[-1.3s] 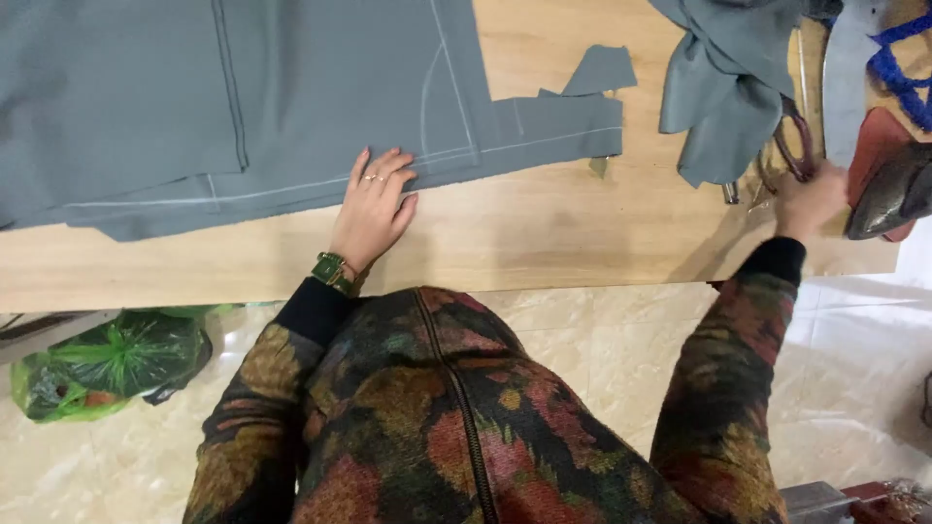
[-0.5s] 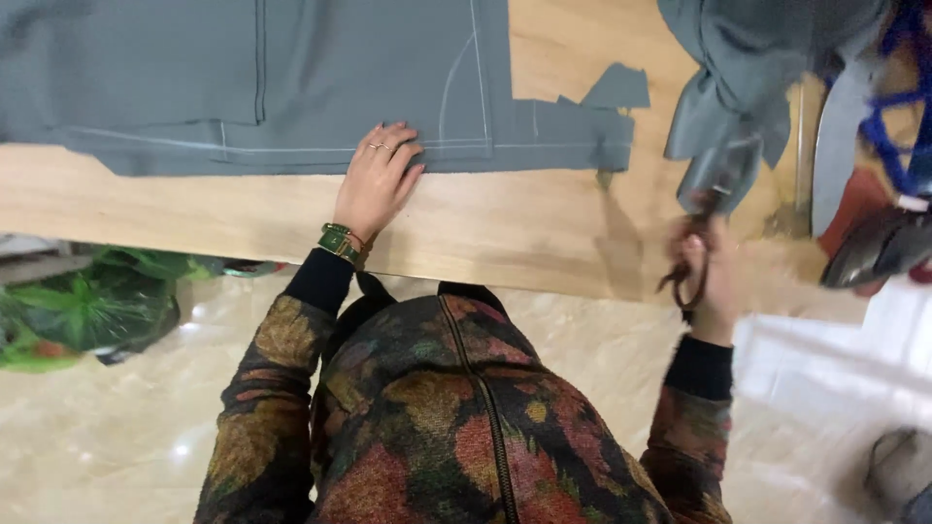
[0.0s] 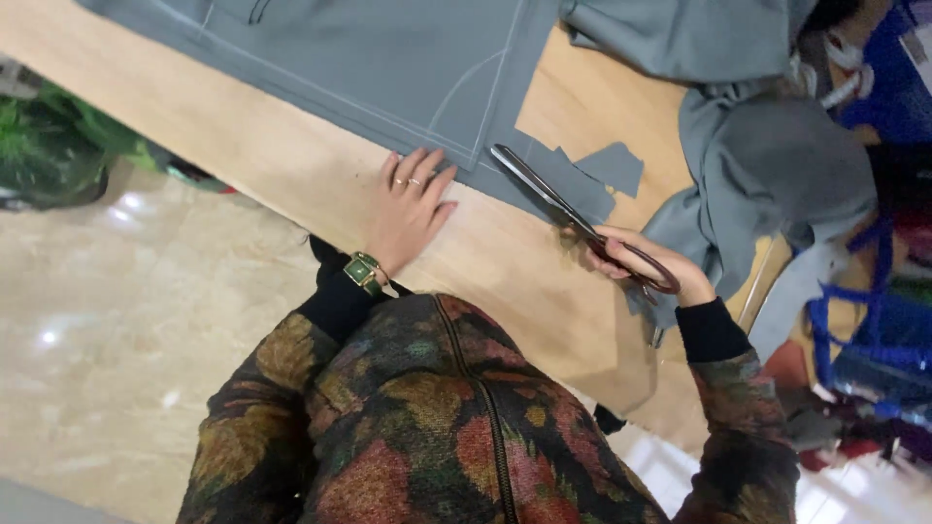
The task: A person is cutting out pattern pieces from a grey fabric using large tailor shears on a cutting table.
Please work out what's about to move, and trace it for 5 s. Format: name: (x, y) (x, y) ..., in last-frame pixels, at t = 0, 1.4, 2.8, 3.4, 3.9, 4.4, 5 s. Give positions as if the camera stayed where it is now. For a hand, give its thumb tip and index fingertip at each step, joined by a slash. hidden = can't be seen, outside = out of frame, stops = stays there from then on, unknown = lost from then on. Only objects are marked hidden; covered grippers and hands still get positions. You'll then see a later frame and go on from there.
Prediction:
large tailor shears with dark red handles: (577, 221) (559, 199) (572, 212) (559, 206) (556, 204) (565, 231) (599, 219)
left hand: (456, 201)/(453, 171) (470, 216)/(458, 170) (469, 218)/(459, 184) (467, 214)/(456, 184) (466, 214)/(456, 185) (435, 196)/(436, 185) (462, 199)/(461, 193)
right hand: (603, 230)/(572, 255) (579, 214)/(555, 208) (593, 231)/(563, 220) (578, 224)/(554, 212) (576, 223)/(555, 210) (579, 255)/(564, 222) (568, 243)/(606, 221)

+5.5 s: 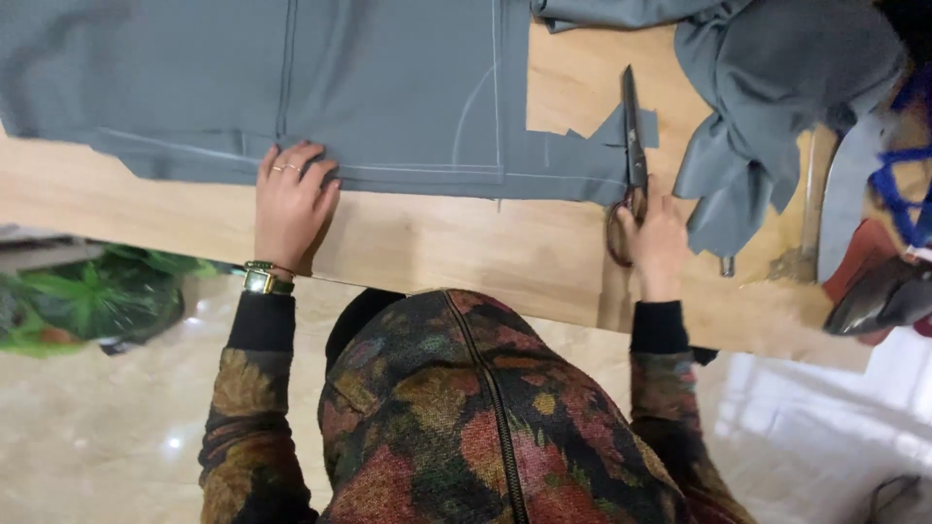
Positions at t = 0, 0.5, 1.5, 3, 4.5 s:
grey fabric pattern piece with chalk lines: (313, 80) (313, 80) (311, 48) outside (315, 20)
left hand: (339, 179)/(334, 163) (316, 162)/(314, 155) (259, 160)/(269, 137) outside (153, 93)/(154, 86)
right hand: (622, 208)/(652, 178) (545, 182)/(550, 180) (504, 159)/(510, 168) (533, 62)/(543, 47) (512, 152)/(502, 136)

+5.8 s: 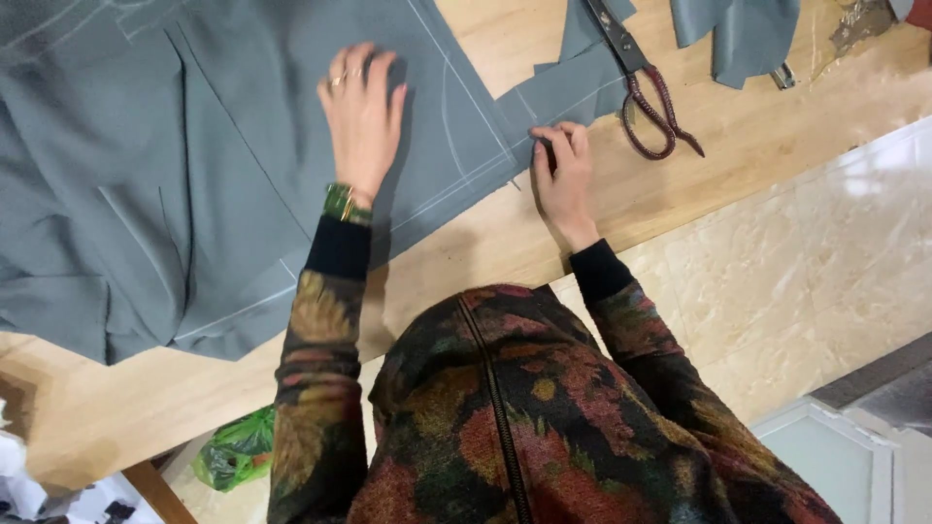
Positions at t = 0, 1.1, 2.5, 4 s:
grey fabric pattern piece with chalk lines: (255, 153) (260, 128) (254, 131) (264, 134)
left hand: (398, 86)/(391, 60) (372, 6)/outside (425, 38)/(446, 22) (434, 202)/(431, 183)
right hand: (543, 144)/(533, 131) (507, 161)/(517, 151) (502, 166)/(515, 157) (537, 153)/(530, 139)

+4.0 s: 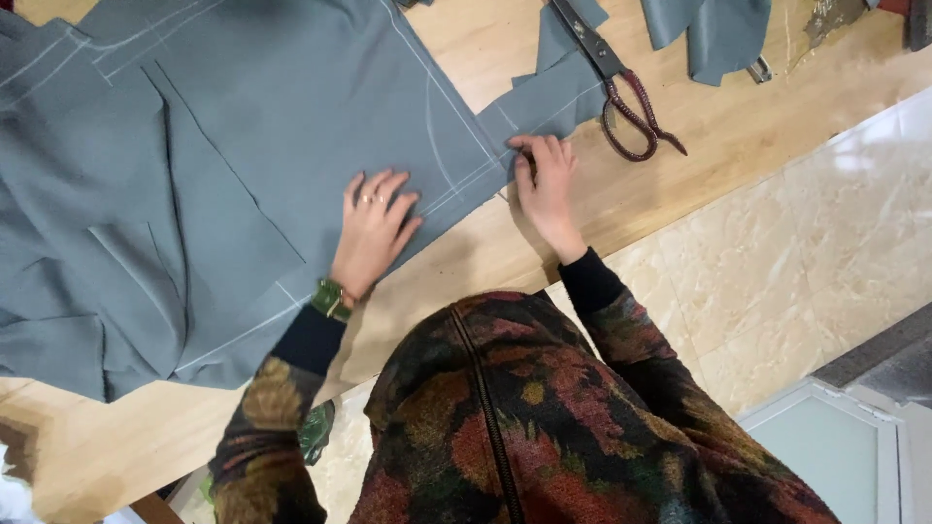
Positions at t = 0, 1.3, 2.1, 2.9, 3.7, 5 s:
grey fabric pattern piece with chalk lines: (245, 160) (251, 168) (253, 149) (259, 133) (251, 166) (251, 185)
left hand: (421, 216)/(416, 196) (281, 306)/(287, 284) (295, 300)/(307, 272) (273, 296)/(280, 276) (217, 333)/(239, 322) (240, 341)/(259, 331)
right hand: (520, 160)/(512, 146) (484, 168)/(491, 158) (490, 163)/(493, 141) (488, 159)/(490, 140) (492, 166)/(494, 144) (495, 168)/(497, 150)

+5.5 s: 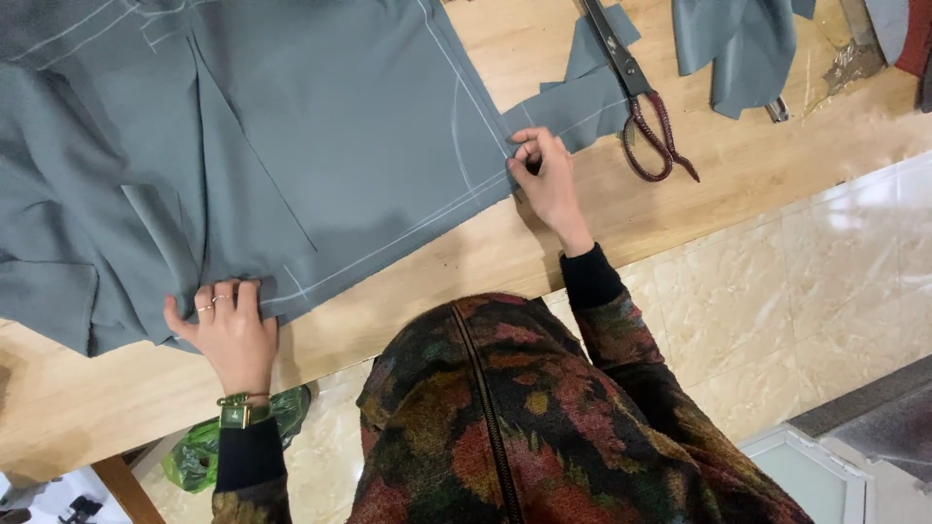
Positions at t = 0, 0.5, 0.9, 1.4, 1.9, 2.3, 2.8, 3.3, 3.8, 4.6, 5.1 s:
grey fabric pattern piece with chalk lines: (269, 146) (263, 129) (267, 140) (277, 165) stops
left hand: (247, 318)/(253, 295) (204, 300)/(207, 273) (256, 275)/(258, 291) (332, 314)/(298, 273) (431, 187)/(405, 138) (462, 198)/(435, 145) (479, 194)/(459, 149) (485, 167)/(467, 124) (405, 234)/(363, 214) (412, 258)/(392, 260) (368, 296)/(345, 292)
right hand: (513, 160)/(514, 145) (517, 142)/(523, 126) (514, 160)/(517, 144) (519, 142)/(516, 122) (398, 119)/(389, 62) (517, 90)/(517, 46) (558, 168)/(576, 131) (517, 196)/(513, 158) (542, 195)/(533, 159) (528, 216)/(522, 184) (531, 212)/(527, 176)

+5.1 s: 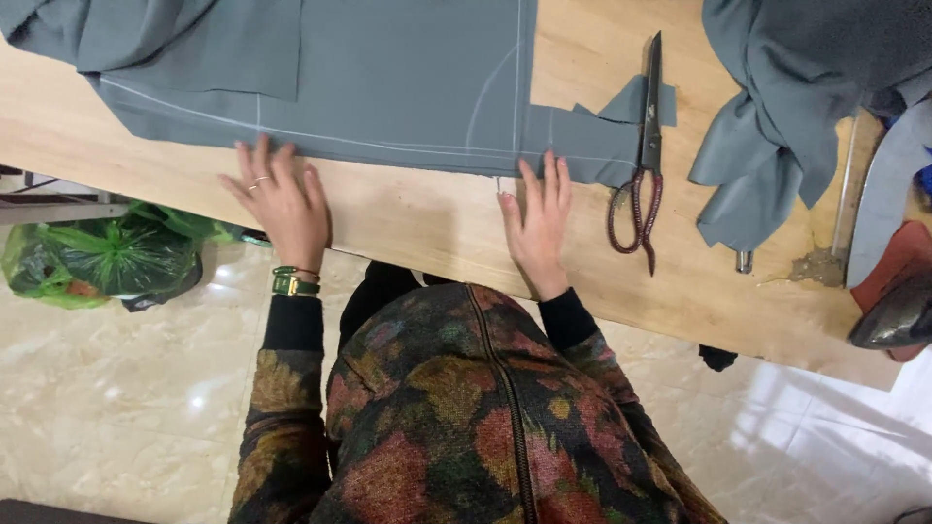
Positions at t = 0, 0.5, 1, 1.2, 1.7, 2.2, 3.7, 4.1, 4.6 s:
large tailor shears with dark red handles: (650, 153) (650, 153) (650, 153) (651, 155) (655, 178) (533, 223) (522, 232) (522, 228) (524, 214)
left hand: (313, 169)/(293, 147) (379, 174)/(386, 158) (345, 181)/(357, 176) (344, 171)/(354, 165) (386, 156)/(393, 139) (507, 103)/(526, 52) (481, 111)/(491, 53) (494, 121)/(506, 63) (489, 212)/(510, 171)
right hand: (504, 192)/(520, 162) (405, 192)/(403, 154) (612, 208)/(641, 190) (626, 216)/(658, 200) (622, 222)/(659, 211) (528, 265)/(505, 278) (525, 269)/(495, 254) (524, 264)/(499, 244) (521, 242)/(514, 212)

